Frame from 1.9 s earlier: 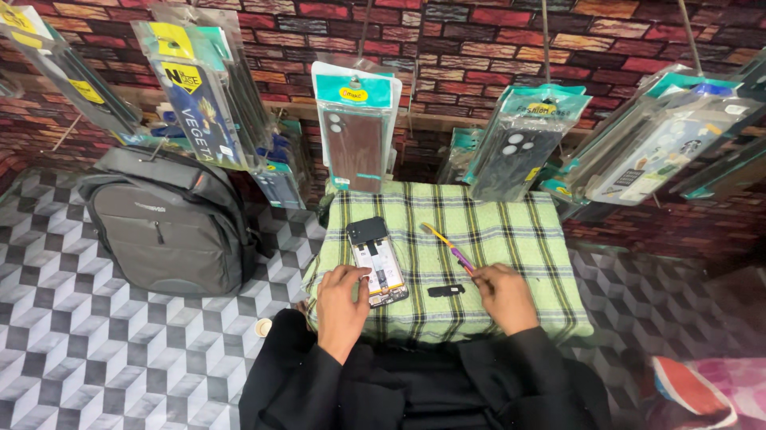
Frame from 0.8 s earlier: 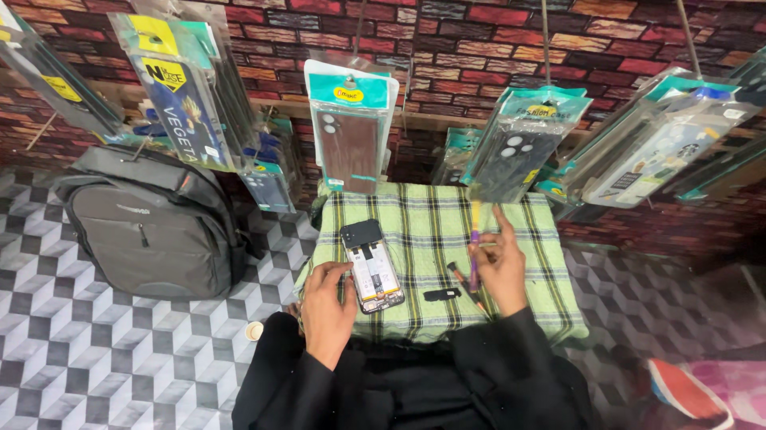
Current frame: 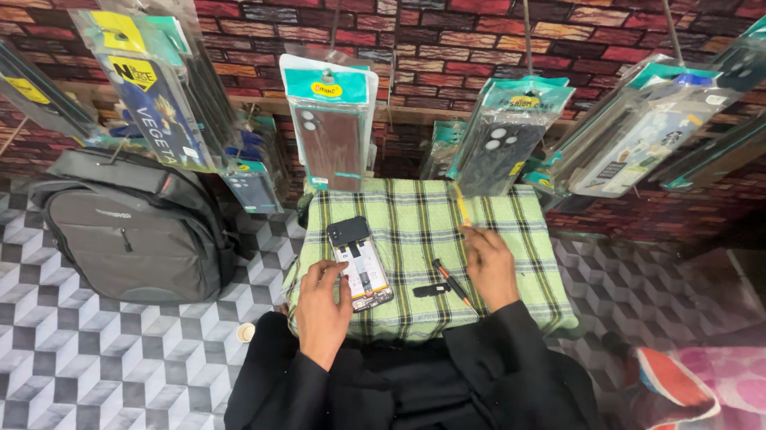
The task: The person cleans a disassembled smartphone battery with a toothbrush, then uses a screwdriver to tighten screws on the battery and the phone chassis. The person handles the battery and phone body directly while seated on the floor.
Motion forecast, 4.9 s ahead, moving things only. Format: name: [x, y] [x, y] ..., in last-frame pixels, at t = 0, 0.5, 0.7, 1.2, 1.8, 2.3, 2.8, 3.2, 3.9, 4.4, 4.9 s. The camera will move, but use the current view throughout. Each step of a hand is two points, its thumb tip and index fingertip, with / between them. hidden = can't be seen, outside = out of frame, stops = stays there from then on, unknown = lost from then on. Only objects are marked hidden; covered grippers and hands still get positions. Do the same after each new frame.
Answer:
yellow and purple toothbrush: [468, 227] [483, 246] stops
black and orange screwdriver: [454, 284] [454, 284] [454, 278] [480, 249] [478, 258] [490, 263] [492, 256] [478, 251] [476, 251] [475, 252] [444, 223]
left hand: [344, 280]/[344, 266] [342, 280]/[341, 266] [342, 279]/[341, 265] [368, 281]/[372, 268] [451, 289]/[459, 274] [444, 290]/[451, 282] [440, 271]/[446, 271] [429, 265]/[438, 263] [434, 263]/[441, 264] [434, 267]/[442, 267] [404, 247]/[409, 243]
right hand: [470, 243]/[462, 226] [467, 258]/[468, 242] [448, 285]/[447, 271] [479, 252]/[489, 221] [477, 258]/[497, 233] [490, 259]/[514, 239] [494, 256]/[524, 243] [478, 257]/[510, 240] [476, 256]/[507, 238] [476, 260]/[506, 240] [434, 237]/[471, 208]

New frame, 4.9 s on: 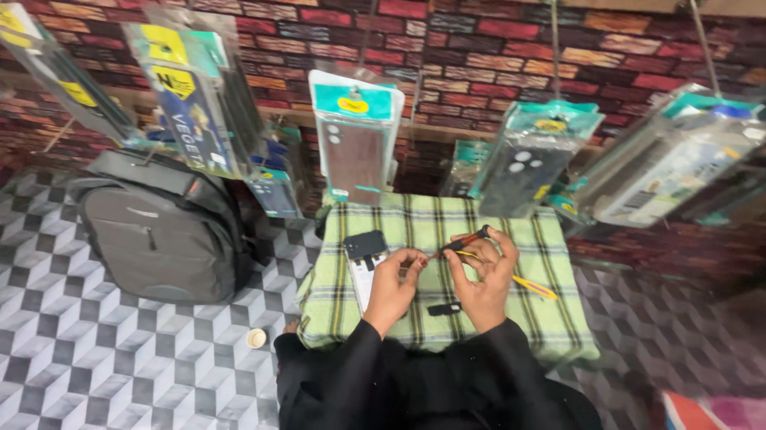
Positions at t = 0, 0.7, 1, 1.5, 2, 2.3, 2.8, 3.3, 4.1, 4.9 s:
black and orange screwdriver: [461, 242] [402, 235] [403, 234] [400, 233] [406, 237] [405, 240] [403, 236] [391, 238] [497, 244] [517, 264]
left hand: [418, 264]/[424, 260] [379, 266]/[396, 255] [378, 265]/[395, 254] [375, 263]/[388, 244] [370, 257]/[371, 239] [370, 258]/[371, 239] [369, 259]/[370, 239] [367, 259]/[369, 240] [391, 256]/[395, 241] [458, 312]/[462, 312]
right hand: [449, 255]/[489, 229] [399, 242]/[413, 212] [399, 243]/[413, 217] [399, 244]/[410, 218] [393, 242]/[417, 221] [393, 244]/[418, 223] [393, 247]/[413, 224] [388, 253]/[393, 227] [485, 250]/[526, 219] [510, 270]/[540, 240]

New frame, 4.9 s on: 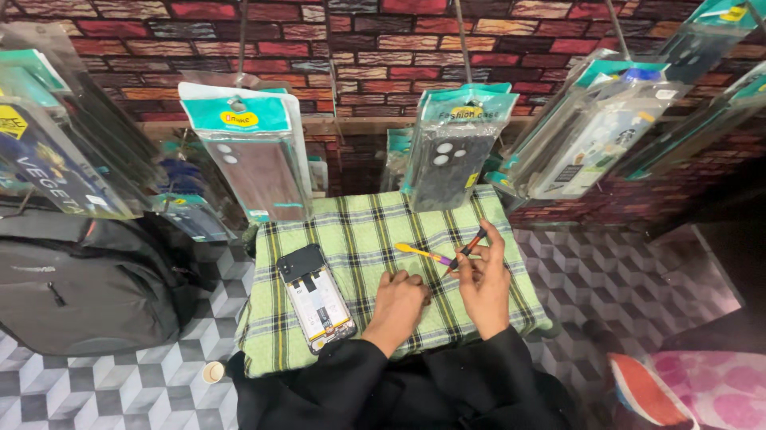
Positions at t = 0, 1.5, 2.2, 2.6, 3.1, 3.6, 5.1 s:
black and orange screwdriver: [467, 250] [420, 246] [379, 241] [329, 236] [329, 231] [332, 236] [359, 228]
left hand: [419, 305]/[423, 303] [381, 272]/[386, 269] [347, 268]/[349, 262] [298, 261]/[307, 253] [306, 263]/[310, 252] [318, 273]/[316, 274] [318, 257]/[324, 246]
right hand: [461, 257]/[485, 221] [417, 257]/[442, 223] [371, 255]/[398, 212] [328, 246]/[348, 203] [326, 243]/[343, 199] [329, 248]/[343, 204] [348, 241]/[386, 199]

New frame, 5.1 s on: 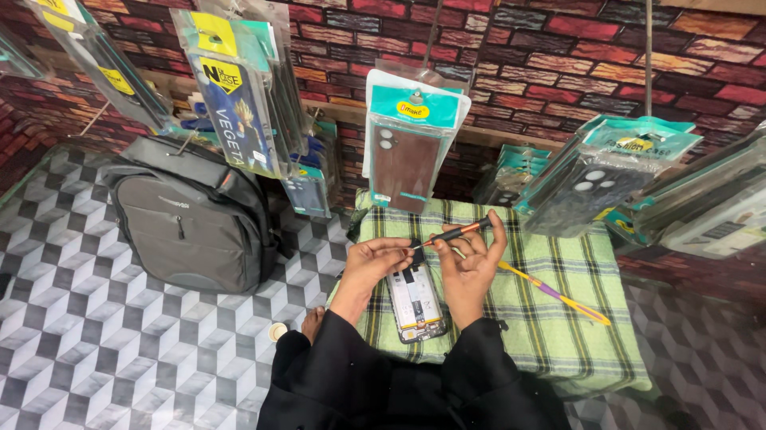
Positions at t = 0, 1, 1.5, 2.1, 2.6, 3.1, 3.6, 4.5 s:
black and orange screwdriver: [455, 233] [451, 233] [441, 239] [435, 237] [438, 237] [431, 238] [426, 239] [407, 233]
left hand: [402, 251]/[408, 243] [402, 255]/[407, 244] [396, 256]/[401, 258] [397, 252]/[401, 248] [398, 258]/[403, 250] [400, 256]/[401, 250] [400, 255]/[401, 250] [387, 254]/[397, 243]
right hand: [440, 243]/[489, 211] [436, 246]/[484, 212] [429, 250]/[474, 216] [426, 248]/[466, 213] [429, 249]/[467, 215] [423, 250]/[456, 216] [418, 250]/[446, 216] [405, 245]/[408, 209]

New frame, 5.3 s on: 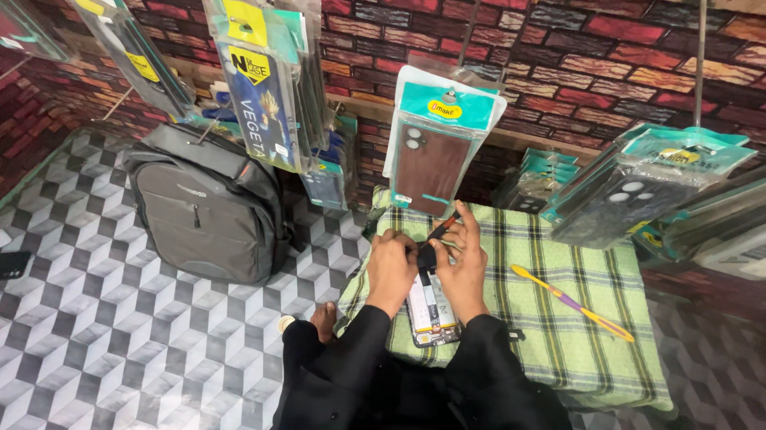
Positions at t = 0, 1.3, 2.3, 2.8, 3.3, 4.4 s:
black and orange screwdriver: [440, 231] [449, 234] [435, 235] [433, 236] [453, 237] [456, 243]
left hand: [411, 254]/[414, 251] [398, 252]/[397, 246] [394, 259]/[406, 248] [398, 259]/[406, 251] [403, 265]/[404, 250] [403, 268]/[403, 263]
right hand: [434, 243]/[460, 202] [440, 249]/[472, 206] [426, 249]/[452, 209] [425, 249]/[452, 209] [444, 250]/[481, 212] [445, 257]/[483, 216]

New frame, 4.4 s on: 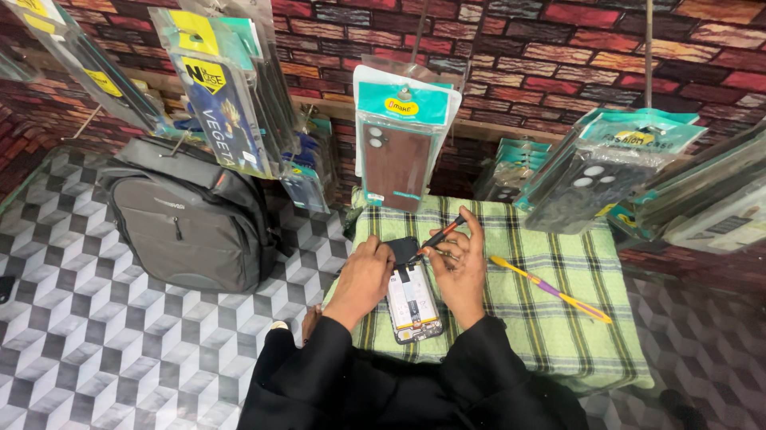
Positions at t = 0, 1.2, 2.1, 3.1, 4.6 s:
black and orange screwdriver: [438, 238] [424, 241] [415, 246] [414, 247] [407, 245]
right hand: [428, 252]/[463, 209] [415, 254]/[446, 212] [410, 259]/[429, 220] [411, 260]/[429, 221] [402, 257]/[416, 222]

